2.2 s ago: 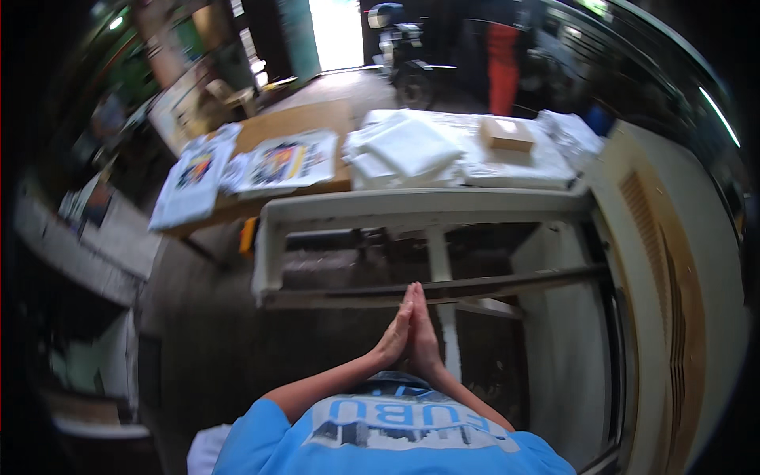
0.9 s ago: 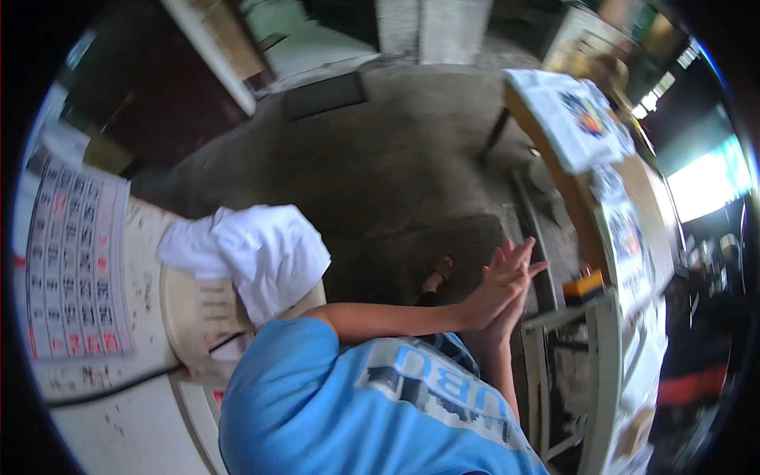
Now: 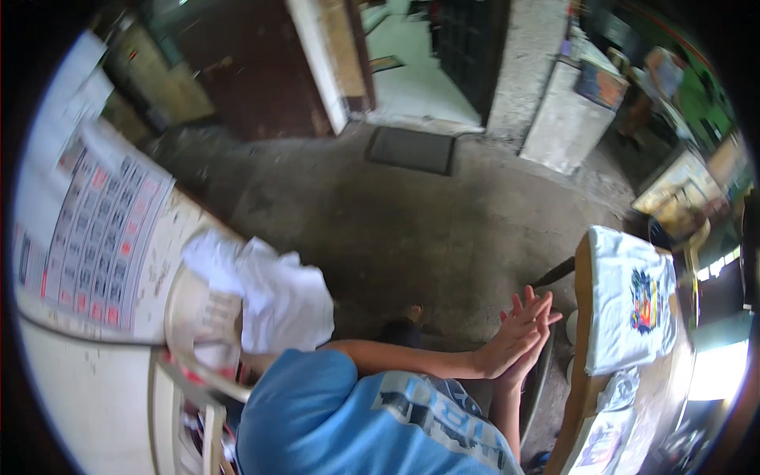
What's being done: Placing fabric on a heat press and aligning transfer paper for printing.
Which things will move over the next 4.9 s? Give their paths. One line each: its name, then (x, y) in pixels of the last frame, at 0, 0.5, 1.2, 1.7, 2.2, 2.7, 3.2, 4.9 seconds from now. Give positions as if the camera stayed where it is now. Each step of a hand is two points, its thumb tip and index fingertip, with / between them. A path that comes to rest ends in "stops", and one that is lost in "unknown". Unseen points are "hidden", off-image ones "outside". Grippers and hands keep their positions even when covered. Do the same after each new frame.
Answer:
left hand: (537, 330)/(542, 315) (498, 297)/(495, 298) (676, 209)/(685, 208) unknown
right hand: (537, 330)/(527, 313) (503, 307)/(502, 303) outside outside outside outside outside outside

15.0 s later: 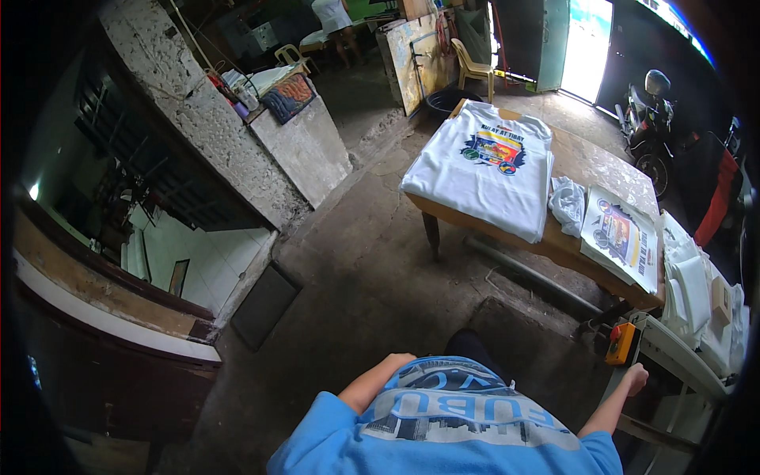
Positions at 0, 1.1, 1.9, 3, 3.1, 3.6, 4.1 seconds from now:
left hand: (416, 370)/(415, 367) (424, 366)/(424, 362) (409, 357)/(408, 355) (401, 361)/(399, 358) (399, 360)/(399, 358) (405, 360)/(406, 357) (400, 363)/(402, 361)

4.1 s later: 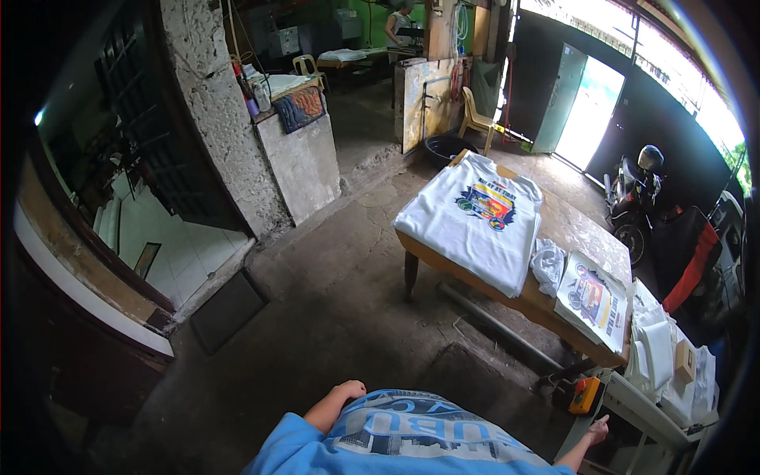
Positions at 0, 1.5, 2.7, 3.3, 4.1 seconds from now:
left hand: (365, 395)/(365, 393) (344, 383)/(347, 384) (342, 390)/(344, 391) (369, 347)/(371, 348) (362, 382)/(365, 382)

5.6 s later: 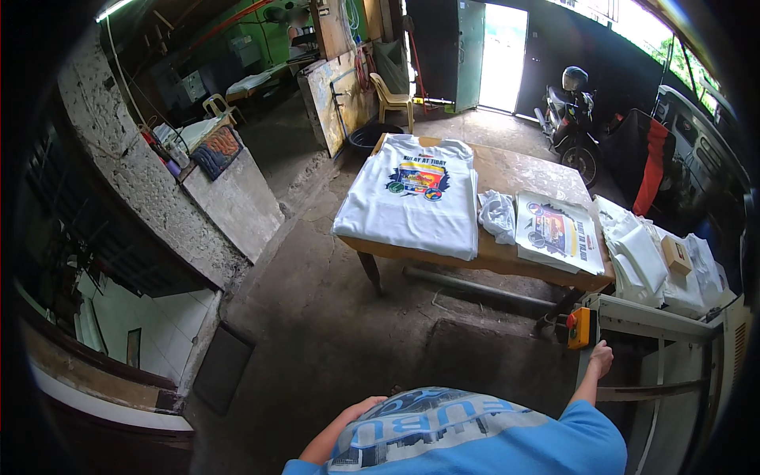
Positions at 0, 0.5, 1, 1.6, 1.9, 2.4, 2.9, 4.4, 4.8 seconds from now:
left hand: (386, 399)/(393, 399) (394, 409)/(397, 409) (390, 406)/(391, 407) (421, 400)/(422, 404) (436, 398)/(438, 402) (424, 385)/(421, 384) (374, 413)/(378, 411) (395, 401)/(401, 400) (392, 381)/(393, 383)

